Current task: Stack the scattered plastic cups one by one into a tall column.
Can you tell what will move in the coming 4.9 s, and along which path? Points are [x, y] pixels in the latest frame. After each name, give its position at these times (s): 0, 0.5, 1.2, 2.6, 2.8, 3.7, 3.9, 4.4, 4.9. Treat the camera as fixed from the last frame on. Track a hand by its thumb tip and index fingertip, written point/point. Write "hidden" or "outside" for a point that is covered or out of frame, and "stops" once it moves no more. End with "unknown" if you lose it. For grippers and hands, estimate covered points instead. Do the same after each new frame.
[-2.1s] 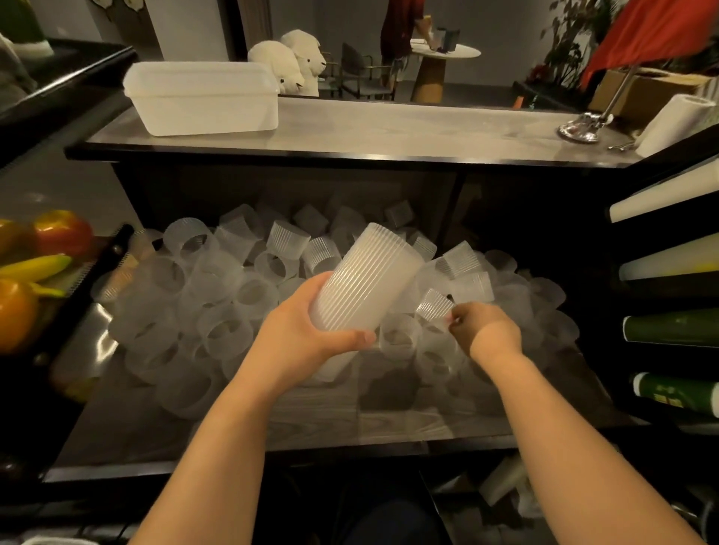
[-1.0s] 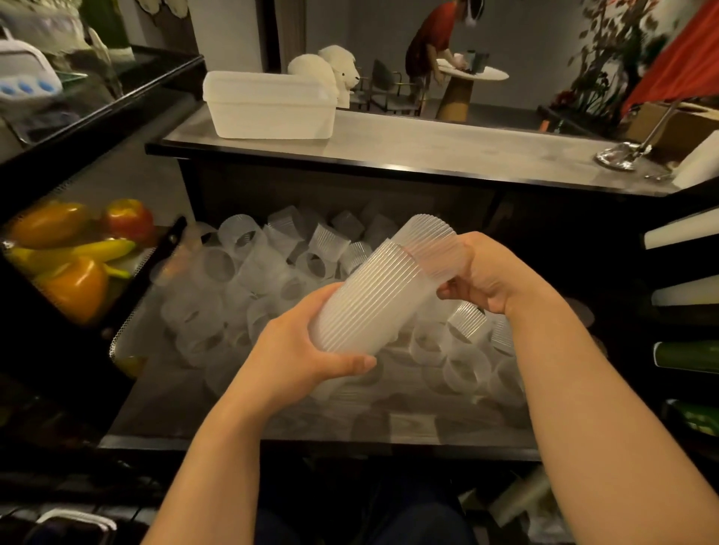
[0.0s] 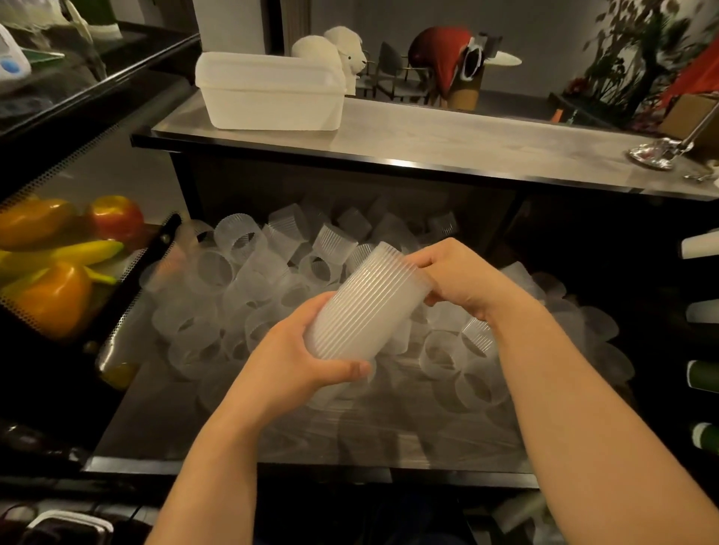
stack of ribbed plastic cups: [363, 311] [317, 291] [316, 310] [294, 299] [297, 302] [328, 318] [324, 315] [288, 288] [282, 296]
translucent ribbed plastic cup: hidden [379, 328] [415, 266] hidden hidden hidden hidden hidden hidden
translucent ribbed plastic cup: hidden hidden [382, 329] [386, 328] [380, 326] [391, 253] [377, 252] [314, 238] hidden
translucent ribbed plastic cup: hidden hidden [344, 329] [344, 329] [344, 329] [344, 329] [344, 329] [344, 329] [361, 334]
left hand: [372, 370]/[351, 295] [332, 334]/[300, 272] [321, 365]/[298, 297] [307, 353]/[274, 292] [306, 356]/[273, 294] [326, 375]/[306, 304] [320, 376]/[300, 304] [294, 338]/[260, 281] [285, 351]/[252, 290]
right hand: [400, 282]/[379, 275] [364, 331]/[368, 345] [426, 274]/[414, 273] [376, 326]/[386, 298] [375, 342]/[382, 304] [417, 234]/[408, 231] [400, 239]/[391, 232] [344, 232]/[331, 212] [359, 327]/[365, 330]

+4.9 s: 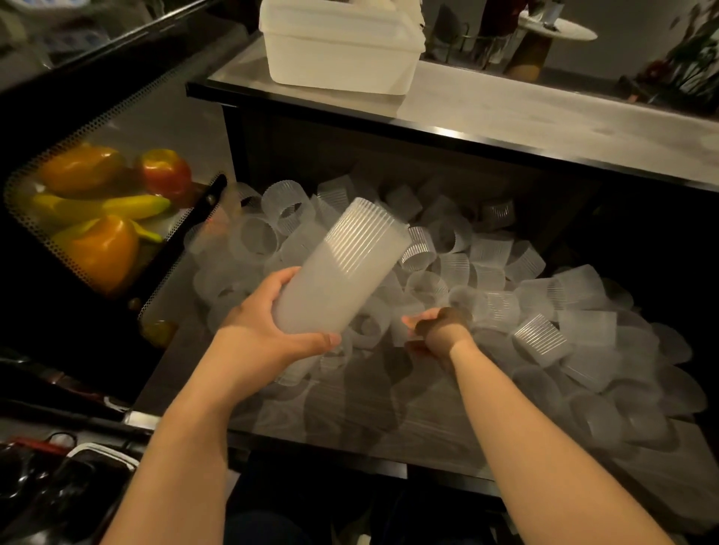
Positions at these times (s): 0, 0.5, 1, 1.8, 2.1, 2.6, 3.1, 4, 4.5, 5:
stack of ribbed plastic cups: [337, 276] [368, 287] [360, 262] [319, 258] [324, 272] [353, 292] [349, 293] [360, 290] [366, 295] [376, 298]
translucent ribbed plastic cup: [408, 324] [478, 195] [408, 205] hidden hidden hidden hidden hidden hidden hidden
translucent ribbed plastic cup: [366, 325] [366, 325] [366, 325] [368, 319] [389, 304] [429, 219] [414, 217] [429, 217] [439, 220] [460, 223]
left hand: [336, 337]/[305, 266] [362, 356]/[338, 273] [360, 333]/[325, 255] [323, 328]/[281, 254] [324, 339]/[290, 265] [344, 371]/[324, 284] [343, 369]/[324, 289] [349, 371]/[337, 277] [350, 373]/[341, 282] [361, 378]/[354, 282]
right hand: [403, 315]/[409, 320] [512, 174]/[511, 157] [436, 192]/[418, 175] [363, 344]/[375, 342] [395, 297]/[409, 314] [453, 211]/[449, 228] [437, 205]/[431, 209] [454, 209]/[451, 209] [453, 206]/[455, 220] [483, 211]/[482, 248]

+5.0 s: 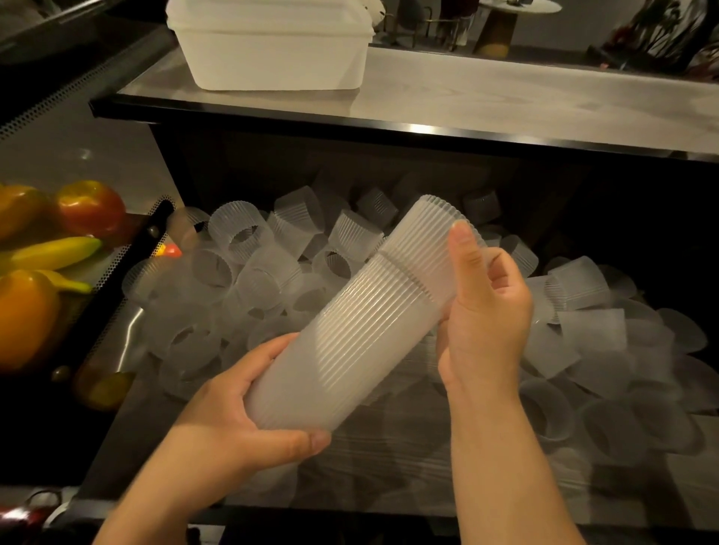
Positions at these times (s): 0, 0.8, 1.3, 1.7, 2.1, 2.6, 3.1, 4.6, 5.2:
stack of ribbed plastic cups: [337, 351] [323, 328] [260, 311] [258, 315] [282, 322] [322, 343] [331, 351] [334, 357] [328, 339]
translucent ribbed plastic cup: [433, 243] [379, 260] hidden hidden hidden hidden hidden hidden hidden
translucent ribbed plastic cup: hidden hidden [301, 395] [337, 385] [406, 362] [470, 253] [405, 289] hidden hidden
translucent ribbed plastic cup: hidden hidden hidden [298, 367] [298, 367] [298, 367] [298, 367] [421, 269] [392, 268]
left hand: [324, 466]/[310, 331] [313, 441]/[293, 323] [262, 398]/[228, 311] [256, 402]/[227, 318] [288, 397]/[256, 325] [316, 431]/[296, 333] [309, 462]/[301, 339] [309, 471]/[302, 344] [309, 448]/[293, 335]
right hand: [458, 228]/[462, 272] [413, 253]/[391, 224] [312, 398]/[318, 375] [359, 362]/[363, 366] [436, 345]/[431, 343] [484, 275]/[488, 252] [413, 292]/[399, 283] [441, 250]/[425, 222] [428, 257]/[386, 243]

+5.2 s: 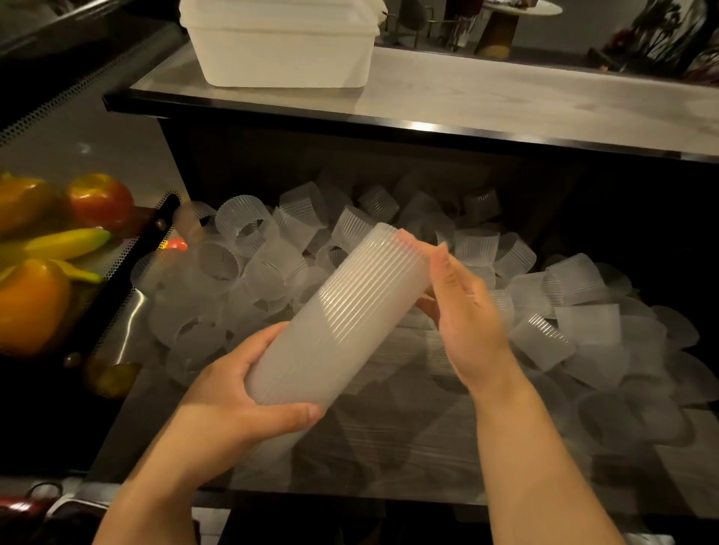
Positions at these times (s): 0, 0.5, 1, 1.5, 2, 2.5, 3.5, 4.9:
stack of ribbed plastic cups: [335, 326] [317, 318] [320, 314] [331, 320] [345, 335] [348, 326] [284, 298] [317, 308]
translucent ribbed plastic cup: [411, 301] [411, 301] [409, 302] [437, 295] [460, 240] [426, 238] hidden hidden
translucent ribbed plastic cup: hidden hidden hidden hidden hidden hidden [374, 235] [400, 181]
left hand: [317, 427]/[302, 323] [308, 402]/[286, 318] [308, 405]/[285, 315] [312, 414]/[291, 317] [326, 443]/[312, 327] [333, 426]/[322, 320] [284, 377]/[257, 307] [301, 424]/[282, 314]
right hand: [432, 247]/[391, 236] [437, 254]/[432, 231] [397, 313]/[404, 297] [434, 279]/[446, 302] [485, 218]/[460, 219] [440, 229]/[421, 221] [342, 212]/[379, 182] [414, 168]/[398, 166]

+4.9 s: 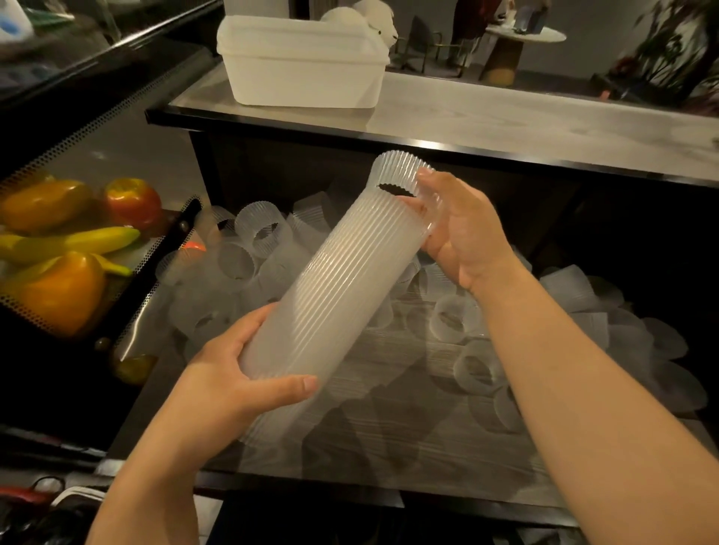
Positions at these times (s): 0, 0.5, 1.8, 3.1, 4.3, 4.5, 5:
stack of ribbed plastic cups: [329, 298] [322, 292] [316, 302] [352, 321] [357, 303] [362, 308] [362, 308]
translucent ribbed plastic cup: [404, 191] [388, 190] hidden hidden hidden hidden hidden
translucent ribbed plastic cup: hidden hidden [397, 296] [413, 231] hidden hidden hidden
translucent ribbed plastic cup: [453, 319] [453, 319] [453, 319] [453, 319] [473, 228] [468, 196] [440, 210]
left hand: [313, 394]/[297, 304] [308, 391]/[293, 299] [311, 411]/[277, 281] [334, 437]/[320, 295] [370, 405]/[330, 284] [359, 403]/[336, 283] [356, 408]/[334, 287]
right hand: [417, 180]/[403, 178] [395, 181]/[372, 180] [423, 282]/[418, 265] [394, 229]/[382, 233] [494, 201]/[495, 212] [492, 161]/[494, 145] [450, 181]/[435, 153]

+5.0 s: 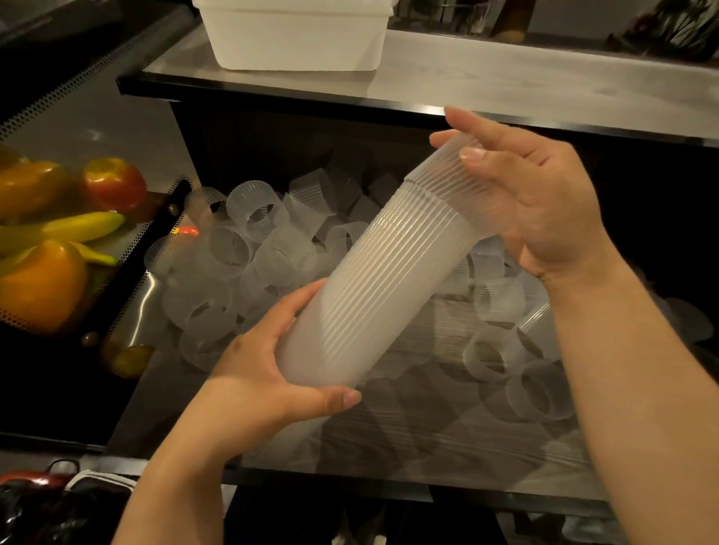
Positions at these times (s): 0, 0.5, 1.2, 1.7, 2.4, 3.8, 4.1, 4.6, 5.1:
stack of ribbed plastic cups: [366, 301] [372, 301] [371, 289] [351, 271] [385, 291] [408, 304] [398, 288] [278, 246] [281, 257]
translucent ribbed plastic cup: [461, 185] [469, 183] [436, 201] hidden hidden hidden hidden hidden hidden
translucent ribbed plastic cup: [492, 353] [492, 353] [492, 353] [485, 353] [499, 310] [548, 215] [517, 195] hidden hidden
left hand: [361, 416]/[334, 277] [363, 414]/[338, 276] [378, 395]/[342, 266] [360, 380]/[313, 253] [385, 407]/[348, 269] [391, 426]/[379, 280] [387, 408]/[364, 268] [305, 329]/[247, 235] [306, 341]/[247, 242]
right hand: [466, 151]/[449, 117] [475, 145]/[448, 118] [451, 151]/[393, 146] [455, 335]/[481, 338] [487, 311]/[496, 289] [552, 158]/[460, 144] [534, 125]/[442, 130] [341, 297]/[346, 259] [352, 294]/[356, 296]

